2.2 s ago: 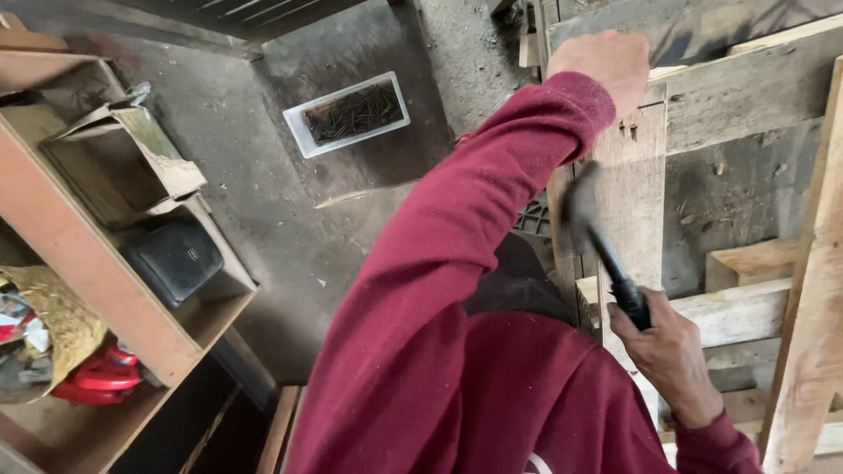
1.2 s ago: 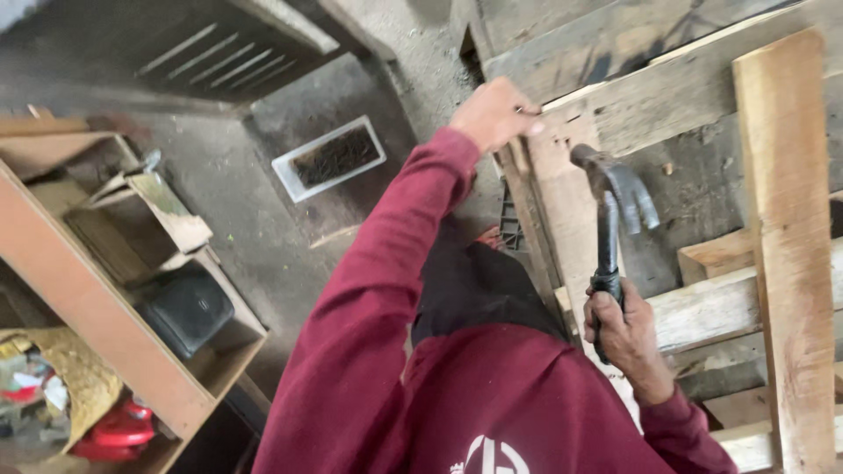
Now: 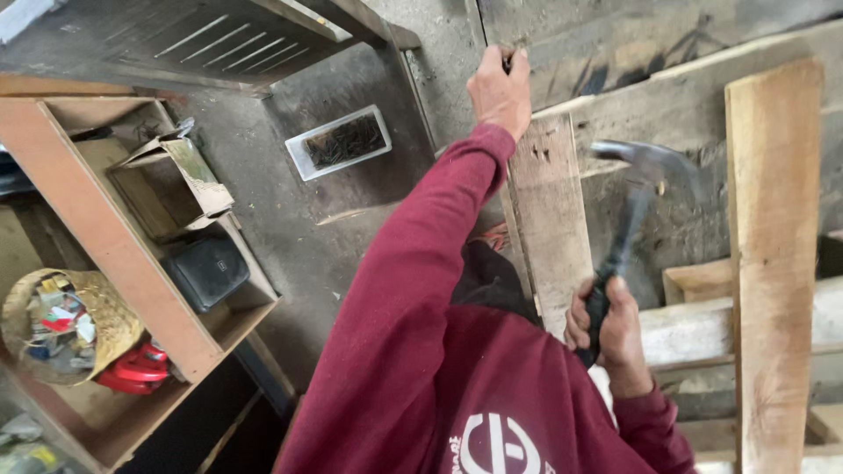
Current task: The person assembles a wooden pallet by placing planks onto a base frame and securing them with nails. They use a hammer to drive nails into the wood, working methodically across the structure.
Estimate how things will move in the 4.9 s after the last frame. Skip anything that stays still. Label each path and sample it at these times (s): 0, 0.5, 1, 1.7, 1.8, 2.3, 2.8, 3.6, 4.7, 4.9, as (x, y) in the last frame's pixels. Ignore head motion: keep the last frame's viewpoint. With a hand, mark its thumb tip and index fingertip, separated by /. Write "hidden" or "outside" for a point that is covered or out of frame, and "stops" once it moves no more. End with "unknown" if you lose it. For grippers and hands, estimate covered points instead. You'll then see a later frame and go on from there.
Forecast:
claw hammer: (624, 234) (639, 226) (791, 319) (781, 358) (595, 228) (560, 251) (547, 347) (534, 445) stops
handful of dark nails: (507, 61) (508, 64) hidden hidden hidden hidden (600, 264) (592, 436) (615, 436) (609, 438)
left hand: (523, 50)/(515, 57) (523, 53)/(514, 57) (522, 40)/(513, 50) (517, 35)/(509, 27) (516, 34)/(506, 23) (536, 25)/(533, 23) (637, 241)/(656, 262) (618, 437)/(615, 435) (610, 447)/(621, 445) (602, 444)/(611, 447)
right hand: (624, 277)/(588, 290) (621, 284)/(599, 289) (725, 357)/(683, 320) (611, 293)/(601, 296) (587, 277)/(583, 291) (542, 306)/(541, 303) (504, 368)/(491, 363) (498, 444)/(487, 433) (498, 439)/(487, 429) (503, 438)/(488, 427)

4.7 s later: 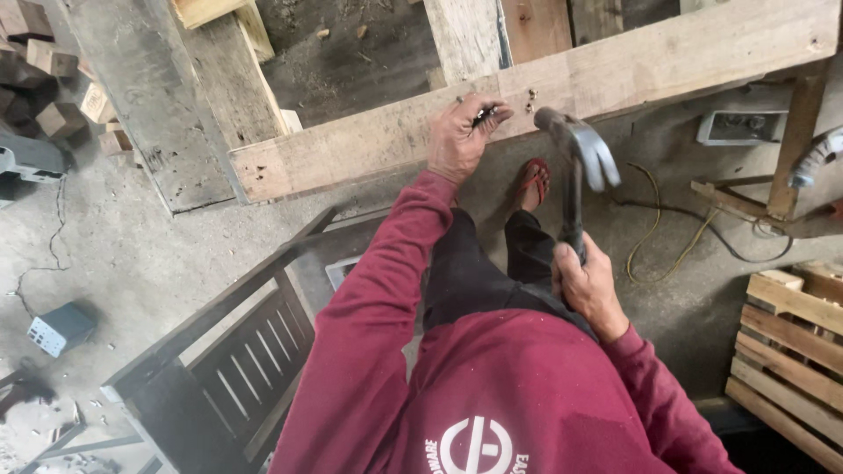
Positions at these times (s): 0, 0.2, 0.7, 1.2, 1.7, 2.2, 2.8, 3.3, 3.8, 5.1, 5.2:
claw hammer: (572, 191) (574, 188) (578, 195) (573, 204) (449, 85) (452, 49) (581, 137) (546, 184) (676, 272) (551, 126) (547, 97)
handful of dark nails: (487, 115) (495, 120) (501, 132) (417, 80) (440, 97) (462, 113) (436, 64) (434, 69) (433, 74) hidden hidden
left hand: (509, 113)/(501, 102) (511, 123)/(508, 112) (509, 137)/(512, 123) (421, 66)/(420, 63) (460, 122)/(455, 112) (465, 111)/(458, 93) (439, 63)/(432, 45) (451, 71)/(445, 60) (439, 71)/(433, 65) (429, 54)/(436, 54) (406, 29)/(420, 35)
right hand: (559, 242)/(559, 253) (559, 236)/(559, 251) (558, 257)/(561, 265) (561, 262)/(563, 260) (467, 134)/(495, 107) (464, 76)/(500, 52) (554, 205)/(562, 210) (531, 242)/(536, 252) (650, 299)/(583, 284) (558, 179)/(575, 174) (577, 138)/(604, 112)

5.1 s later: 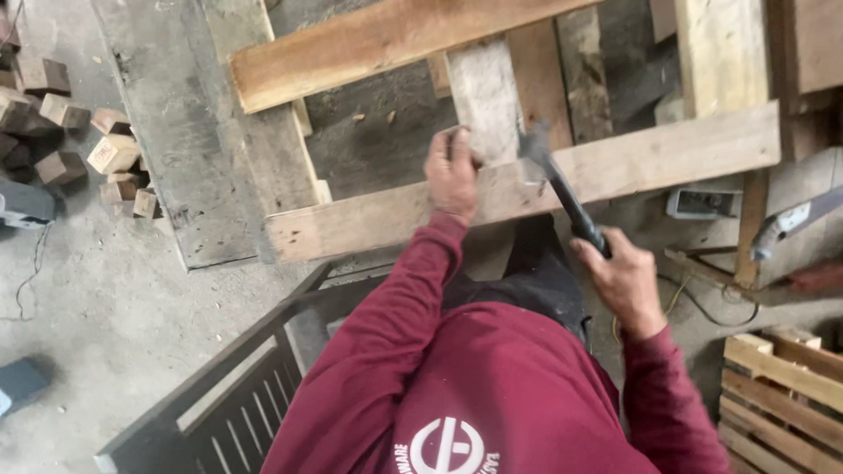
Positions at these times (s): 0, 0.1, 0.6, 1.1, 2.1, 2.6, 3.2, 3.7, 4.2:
claw hammer: (561, 188) (558, 165) (549, 123) (573, 117) (573, 117) (573, 117) (573, 117) (573, 117) (567, 105)
orange-brown wooden plank: (435, 26) (435, 26) (435, 26) (461, 82) outside outside outside outside outside
handful of dark nails: hidden hidden (565, 41) hidden hidden hidden hidden outside outside
left hand: (462, 132)/(467, 131) (444, 112)/(455, 117) (554, 0)/(565, 13) (595, 11)/outside outside outside outside outside outside
right hand: (577, 242)/(590, 237) (594, 208)/(616, 186) (621, 106)/(620, 69) outside outside outside outside (625, 33)/(611, 6) (621, 76)/(614, 59)

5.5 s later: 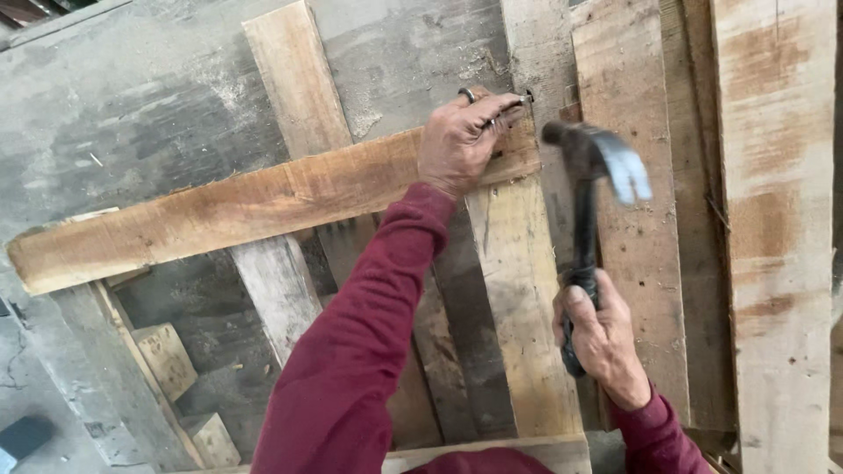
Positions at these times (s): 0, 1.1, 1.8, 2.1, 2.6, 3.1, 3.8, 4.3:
claw hammer: (584, 230) (587, 212) (823, 432) (590, 200) (593, 206) (525, 231) (251, 269) (229, 263)
orange-brown wooden plank: (283, 198) (248, 200) (237, 206) (230, 210) (234, 213) (287, 200) (157, 247) (103, 250)
handful of dark nails: (490, 121) (435, 80) (419, 92) (420, 97) (409, 91) (346, 245) (42, 274) (55, 256)
left hand: (513, 114)/(518, 97) (439, 89)/(447, 62) (426, 85)/(431, 69) (427, 87)/(436, 90) (414, 88)/(439, 68) (307, 211)/(320, 213) (29, 262)/(43, 254) (46, 242)/(53, 242)
right hand: (573, 289)/(563, 283) (573, 274)/(565, 266) (681, 349)/(642, 330) (571, 259)/(575, 273) (578, 278)/(567, 285) (489, 292)/(489, 309) (227, 336)/(243, 335) (193, 329)/(215, 324)

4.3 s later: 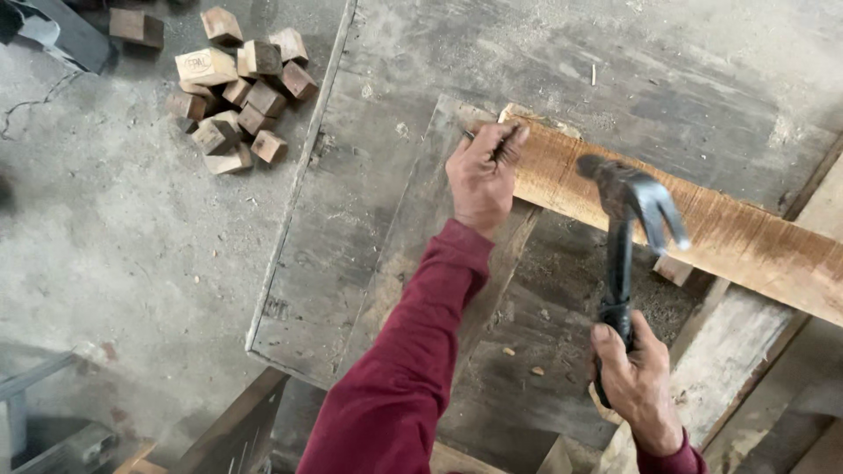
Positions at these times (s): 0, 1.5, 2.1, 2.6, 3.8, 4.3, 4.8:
claw hammer: (619, 270) (681, 290) (590, 318) (590, 340) (584, 305) (639, 269) (589, 247)
orange-brown wooden plank: (718, 234) (740, 257) (734, 216) (713, 228) (709, 219) (729, 217) (744, 229)
left hand: (528, 132)/(521, 134) (475, 108)/(485, 106) (541, 97)/(543, 106) (548, 107)/(533, 125) (540, 108)/(535, 126) (525, 93)/(524, 105) (513, 79)/(515, 94)
right hand: (601, 325)/(601, 328) (626, 342)/(615, 338) (572, 366)/(578, 370) (576, 377)/(570, 382) (563, 348)/(558, 358) (610, 328)/(599, 327) (574, 296)/(579, 302)

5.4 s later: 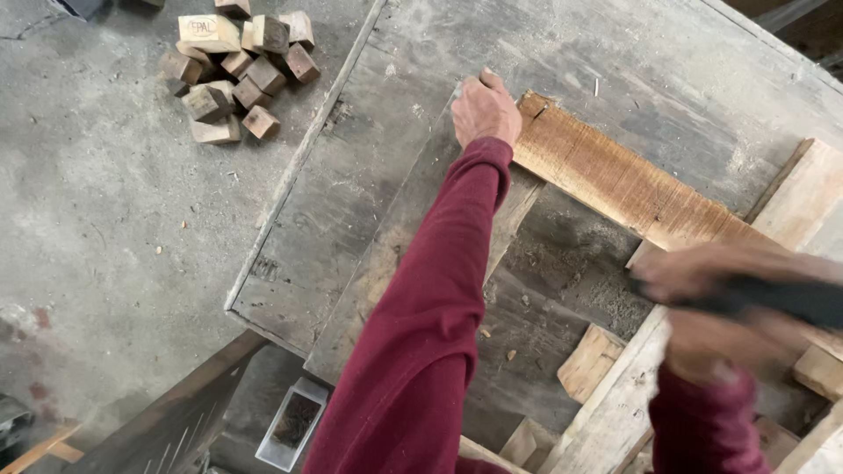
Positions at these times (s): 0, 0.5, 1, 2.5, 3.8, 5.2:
claw hammer: (777, 296) (781, 270) (827, 247) (613, 237) (755, 389) (695, 340)
orange-brown wooden plank: (692, 221) (690, 225) (696, 227) (692, 252) (692, 252) (698, 250)
handful of dark nails: hidden hidden hidden (477, 163) (726, 326) hidden
left hand: (486, 67)/(490, 90) (479, 68)/(476, 86) (476, 69)/(478, 90) (475, 133)/(481, 123) (739, 300)/(751, 311) (775, 229)/(767, 223)
right hand: (723, 300)/(675, 256) (722, 283)/(682, 255) (695, 268)/(663, 245) (588, 293)/(580, 295) (733, 424)/(722, 425) (706, 374)/(726, 378)

